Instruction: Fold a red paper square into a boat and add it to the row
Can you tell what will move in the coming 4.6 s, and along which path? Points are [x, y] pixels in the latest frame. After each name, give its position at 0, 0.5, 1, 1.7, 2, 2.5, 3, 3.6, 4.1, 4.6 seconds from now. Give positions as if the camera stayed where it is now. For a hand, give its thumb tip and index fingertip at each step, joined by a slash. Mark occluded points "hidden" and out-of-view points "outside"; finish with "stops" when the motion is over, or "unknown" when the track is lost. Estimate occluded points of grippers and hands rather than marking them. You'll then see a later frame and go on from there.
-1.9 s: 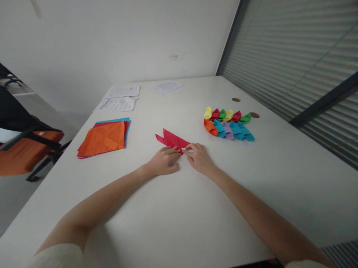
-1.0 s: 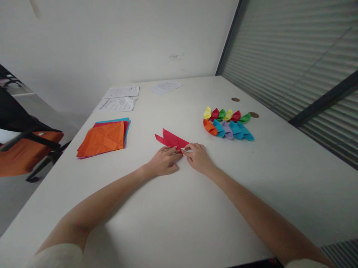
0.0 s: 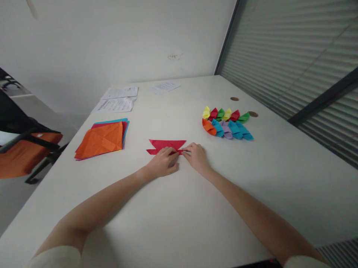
right hand: [183, 152]/[181, 151] [182, 151]/[182, 150] [181, 151]/[180, 151] [183, 157]/[177, 157] [183, 158]/[177, 158] [183, 159]/[177, 159] [184, 156]/[178, 155] [184, 160]/[178, 159] [183, 158]/[180, 158] [182, 159]/[181, 161]

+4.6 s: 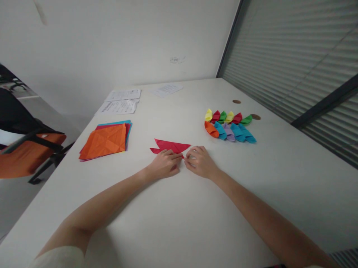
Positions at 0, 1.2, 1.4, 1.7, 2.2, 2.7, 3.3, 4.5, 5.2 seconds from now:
red folded paper: [171, 148] [178, 145] [179, 144] [190, 136] [182, 143] [179, 150] [175, 150] stops
left hand: [177, 167]/[182, 160] [176, 162]/[180, 153] [175, 161]/[179, 152] [175, 159]/[176, 148] [175, 158]/[179, 148] [182, 168]/[183, 164] [181, 169]/[186, 157] [181, 171]/[186, 162] [181, 170]/[186, 158]
right hand: [185, 161]/[184, 163] [189, 157]/[187, 155] [192, 155]/[190, 153] [196, 152]/[195, 146] [200, 150]/[196, 146] [183, 165]/[183, 160] [187, 159]/[185, 160] [185, 154]/[188, 156] [194, 156]/[186, 157]

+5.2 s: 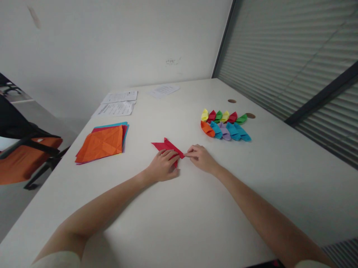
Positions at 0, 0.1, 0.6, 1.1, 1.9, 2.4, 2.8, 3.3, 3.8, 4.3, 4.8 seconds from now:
red folded paper: [169, 151] [170, 151] [171, 151] [170, 151] [170, 151] [170, 151] [169, 150] [170, 149] [171, 148] [170, 148] [182, 157]
left hand: [178, 170]/[182, 158] [178, 170]/[183, 158] [179, 171]/[183, 159] [180, 171]/[182, 159] [180, 171]/[183, 159] [183, 173]/[183, 157] [182, 172]/[182, 156] [181, 172]/[183, 157] [182, 173]/[183, 158] [180, 167]/[182, 152] [172, 159]/[177, 153]
right hand: [190, 155]/[182, 157] [189, 157]/[182, 159] [185, 159]/[183, 159] [182, 160]/[182, 159] [184, 153]/[183, 154] [188, 156]/[185, 157] [190, 156]/[181, 157] [189, 156]/[180, 155] [193, 153]/[182, 150] [185, 157]/[178, 153] [184, 159]/[182, 155]

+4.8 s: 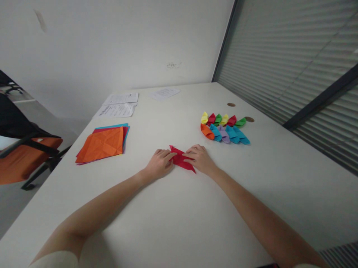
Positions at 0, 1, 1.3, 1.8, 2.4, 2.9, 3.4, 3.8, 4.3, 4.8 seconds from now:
red folded paper: [182, 159] [180, 161] [180, 160] [177, 156] [176, 154] [177, 152] stops
left hand: [172, 161]/[177, 155] [171, 157]/[175, 153] [170, 159]/[173, 158] [175, 163]/[177, 158] [174, 163]/[174, 153] [172, 161]/[175, 152] [170, 157]/[172, 155] [169, 159]/[174, 155] [169, 155]/[171, 155] [168, 155]/[171, 154]
right hand: [184, 161]/[182, 156] [183, 155]/[185, 156] [184, 156]/[181, 156] [172, 169]/[176, 157] [184, 162]/[181, 156] [187, 158]/[183, 157] [190, 153]/[187, 154] stops

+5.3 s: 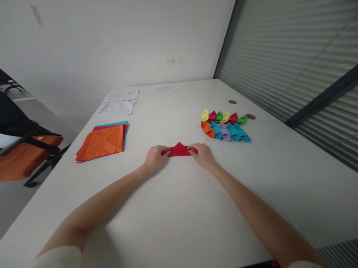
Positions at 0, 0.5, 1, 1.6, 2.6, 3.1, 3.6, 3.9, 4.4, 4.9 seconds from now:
red folded paper: [180, 150] [180, 150] [180, 149] [179, 149] [176, 146] [176, 146] [176, 146] [176, 146] [169, 147] [173, 146]
left hand: [168, 152]/[170, 151] [171, 154]/[171, 152] [181, 166]/[179, 155] [181, 166]/[180, 154] [178, 164]/[176, 154] [178, 165]/[177, 154] [178, 165]/[177, 153] [179, 165]/[178, 152] [177, 165]/[180, 155] [177, 165]/[182, 158]
right hand: [190, 151]/[188, 150] [190, 151]/[190, 148] [191, 150]/[191, 148] [191, 148]/[191, 147] [180, 159]/[180, 151] [178, 160]/[178, 150] [179, 157]/[179, 151] [179, 158]/[179, 151] [184, 158]/[176, 156] [185, 156]/[182, 157]

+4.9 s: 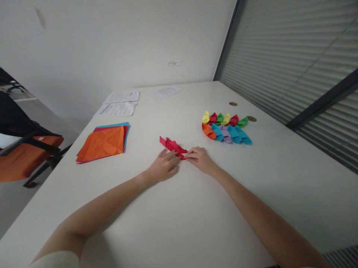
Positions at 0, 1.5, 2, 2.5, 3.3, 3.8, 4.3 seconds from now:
red folded paper: [173, 147] [179, 151] [180, 152] [180, 152] [179, 154] stops
left hand: [177, 167]/[182, 159] [169, 157]/[174, 148] [169, 157]/[173, 151] [171, 157]/[174, 154] [171, 154]/[170, 153] [172, 156]/[172, 155] [173, 158]/[172, 157]
right hand: [185, 158]/[183, 159] [188, 157]/[185, 155] [188, 158]/[187, 156] [188, 156]/[188, 156] [185, 152]/[187, 155] [185, 151]/[188, 152] [186, 155]/[189, 155]

